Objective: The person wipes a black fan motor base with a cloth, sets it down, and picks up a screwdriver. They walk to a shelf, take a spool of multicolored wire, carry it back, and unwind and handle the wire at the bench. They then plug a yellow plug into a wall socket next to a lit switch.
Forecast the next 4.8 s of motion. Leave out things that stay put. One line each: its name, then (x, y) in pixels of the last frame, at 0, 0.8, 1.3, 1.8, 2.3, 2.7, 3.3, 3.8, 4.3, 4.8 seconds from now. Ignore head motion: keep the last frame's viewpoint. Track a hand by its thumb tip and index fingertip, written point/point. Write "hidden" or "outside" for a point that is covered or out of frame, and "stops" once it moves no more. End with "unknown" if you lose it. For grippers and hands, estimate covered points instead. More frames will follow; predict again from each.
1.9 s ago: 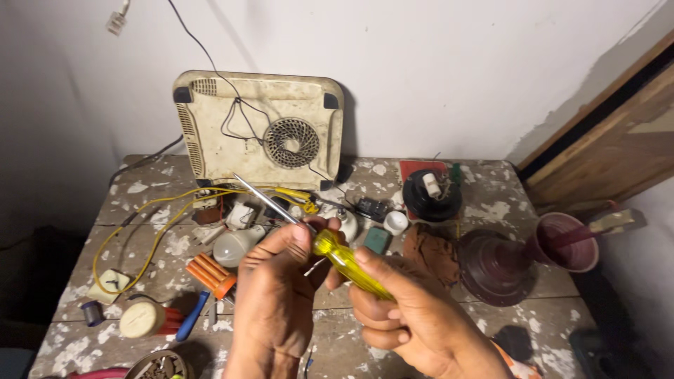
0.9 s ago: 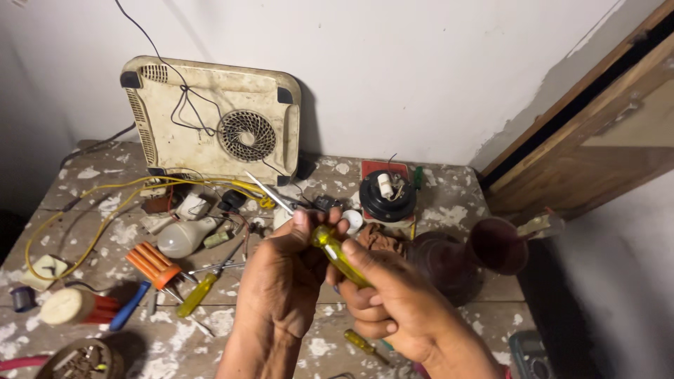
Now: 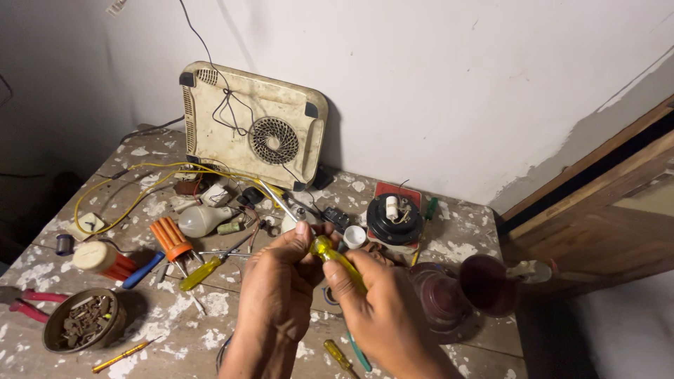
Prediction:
large yellow-handled screwdriver: (322, 248) (300, 221) (306, 255) (270, 274) (269, 253) (282, 233) (318, 213) (335, 192) (374, 206) (474, 263)
left hand: (301, 227)/(318, 227) (292, 216)/(318, 209) (301, 262)/(314, 269) (229, 270)/(236, 269) (238, 237)/(252, 232) (255, 211)/(272, 212) (286, 187)/(307, 190) (302, 156)/(341, 173) (340, 182)/(358, 194) (443, 252)/(452, 267)
right hand: (330, 268)/(341, 280) (328, 231)/(316, 255) (321, 258)/(307, 241) (284, 281)/(287, 269) (283, 256)/(287, 272) (300, 234)/(304, 254) (323, 221)/(326, 235) (356, 190)/(339, 224) (383, 214)/(376, 195) (495, 250)/(490, 269)

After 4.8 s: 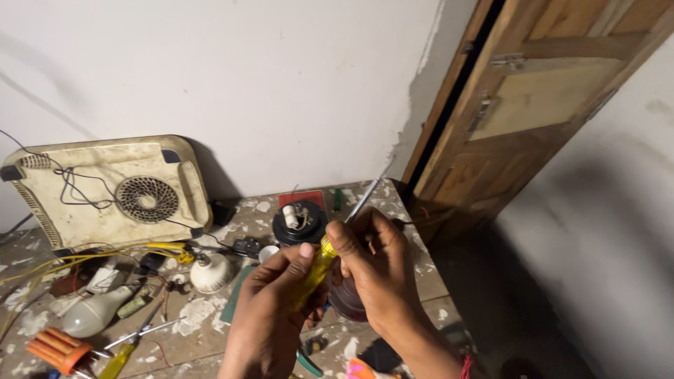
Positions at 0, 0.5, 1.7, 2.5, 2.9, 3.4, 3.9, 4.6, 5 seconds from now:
large yellow-handled screwdriver: (330, 246) (588, 322) hidden hidden hidden hidden hidden hidden hidden
left hand: (302, 248)/(319, 257) (566, 319)/(577, 336) unknown
right hand: (336, 229)/(345, 246) (611, 306)/(589, 306) unknown

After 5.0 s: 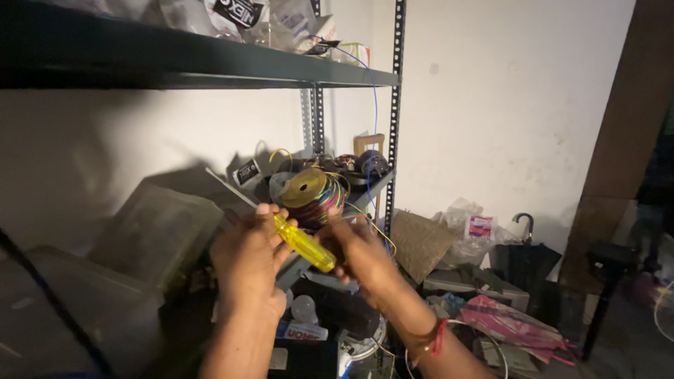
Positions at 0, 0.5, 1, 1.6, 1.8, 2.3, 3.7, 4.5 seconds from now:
large yellow-handled screwdriver: (280, 224) (273, 229) (264, 230) (265, 231) (269, 230) (293, 254) (489, 272) outside
yellow spool of multicolored wire: (312, 197) (308, 197) (307, 196) (336, 179) (358, 184) (431, 194) outside hidden
left hand: (268, 211)/(276, 214) (268, 207)/(268, 212) (257, 211)/(259, 216) (262, 210)/(263, 215) (263, 207)/(266, 208) (319, 218)/(313, 231) (533, 246)/(538, 239) unknown
right hand: (339, 211)/(326, 240) (283, 168)/(322, 171) (281, 170)/(347, 153) (338, 141)/(351, 157) (378, 156)/(359, 169) (466, 183)/(414, 186) (628, 373)/(568, 349) unknown

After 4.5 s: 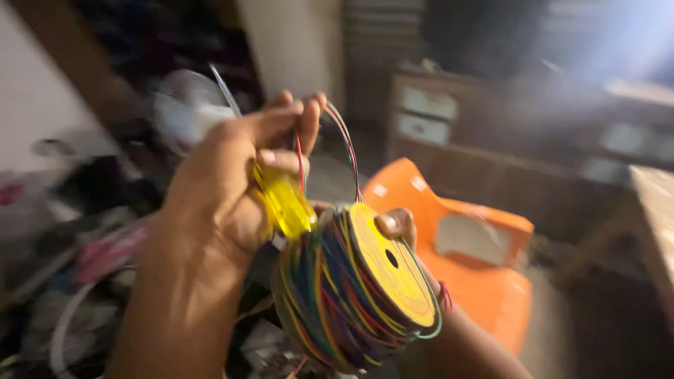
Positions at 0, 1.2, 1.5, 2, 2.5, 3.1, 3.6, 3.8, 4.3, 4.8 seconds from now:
large yellow-handled screwdriver: (265, 171) outside outside outside outside outside outside outside outside outside
yellow spool of multicolored wire: (356, 288) outside outside outside outside outside outside outside outside outside
left hand: (290, 112)/(282, 101) outside outside outside outside outside outside outside outside outside
right hand: (375, 216)/(314, 208) outside outside outside outside outside outside outside outside outside

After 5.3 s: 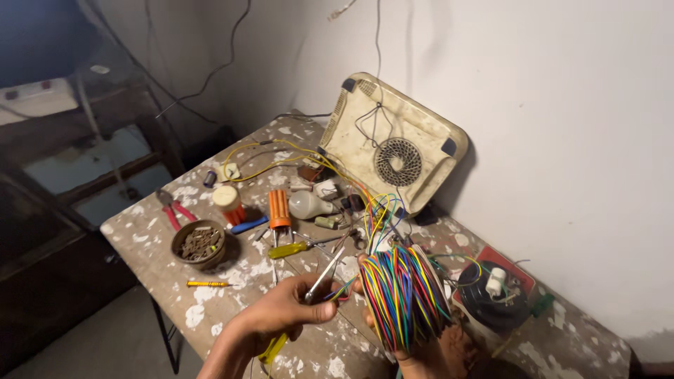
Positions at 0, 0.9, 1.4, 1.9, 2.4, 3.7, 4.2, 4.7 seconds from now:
large yellow-handled screwdriver: (303, 303) (277, 271) (271, 278) (254, 275) (285, 250) (318, 249) (274, 238) (262, 240)
yellow spool of multicolored wire: (404, 297) (324, 312) (342, 314) (347, 314) (349, 315) (353, 312) (359, 310) (367, 306)
left hand: (337, 308)/(343, 300) (289, 269)/(288, 266) (281, 284)/(279, 281) (263, 288)/(258, 281) (298, 253)/(291, 250) (316, 257)/(324, 237) (274, 243)/(284, 223) (268, 245)/(274, 227)
right hand: (404, 271)/(369, 270) (329, 304)/(352, 274) (345, 308)/(368, 275) (375, 304)/(381, 292) (385, 285)/(382, 286) (384, 291)/(392, 285) (420, 312)/(411, 303) (413, 320)/(408, 308)

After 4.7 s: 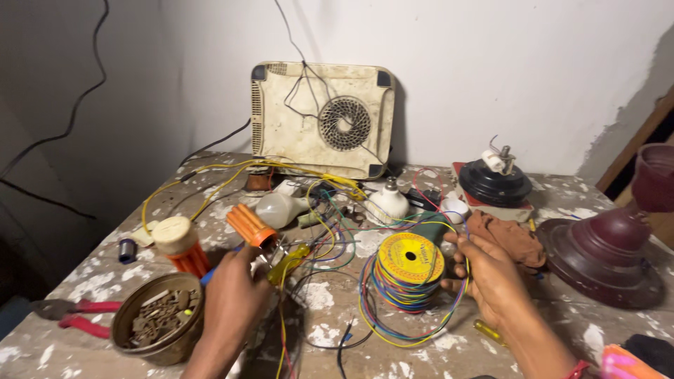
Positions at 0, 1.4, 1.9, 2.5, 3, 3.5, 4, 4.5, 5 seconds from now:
large yellow-handled screwdriver: (253, 267) (257, 288) stops
yellow spool of multicolored wire: (409, 271) (412, 264) (403, 269) (407, 269) (408, 267) (404, 267) (399, 270) (363, 302) (343, 303)
left hand: (261, 273)/(257, 248) (408, 295)/(409, 258) (381, 249)/(373, 245) (392, 260)/(379, 246) (427, 291)/(391, 237) (422, 289)/(391, 237) (412, 297)/(383, 240) (361, 326)/(335, 263) (322, 285)/(324, 268)
right hand: (462, 241)/(447, 239) (428, 288)/(427, 284) (429, 296)/(429, 291) (426, 320)/(429, 311) (431, 319)/(445, 316) (437, 298)/(449, 282) (434, 294)/(440, 253) (390, 322)/(401, 272) (331, 296)/(367, 273)

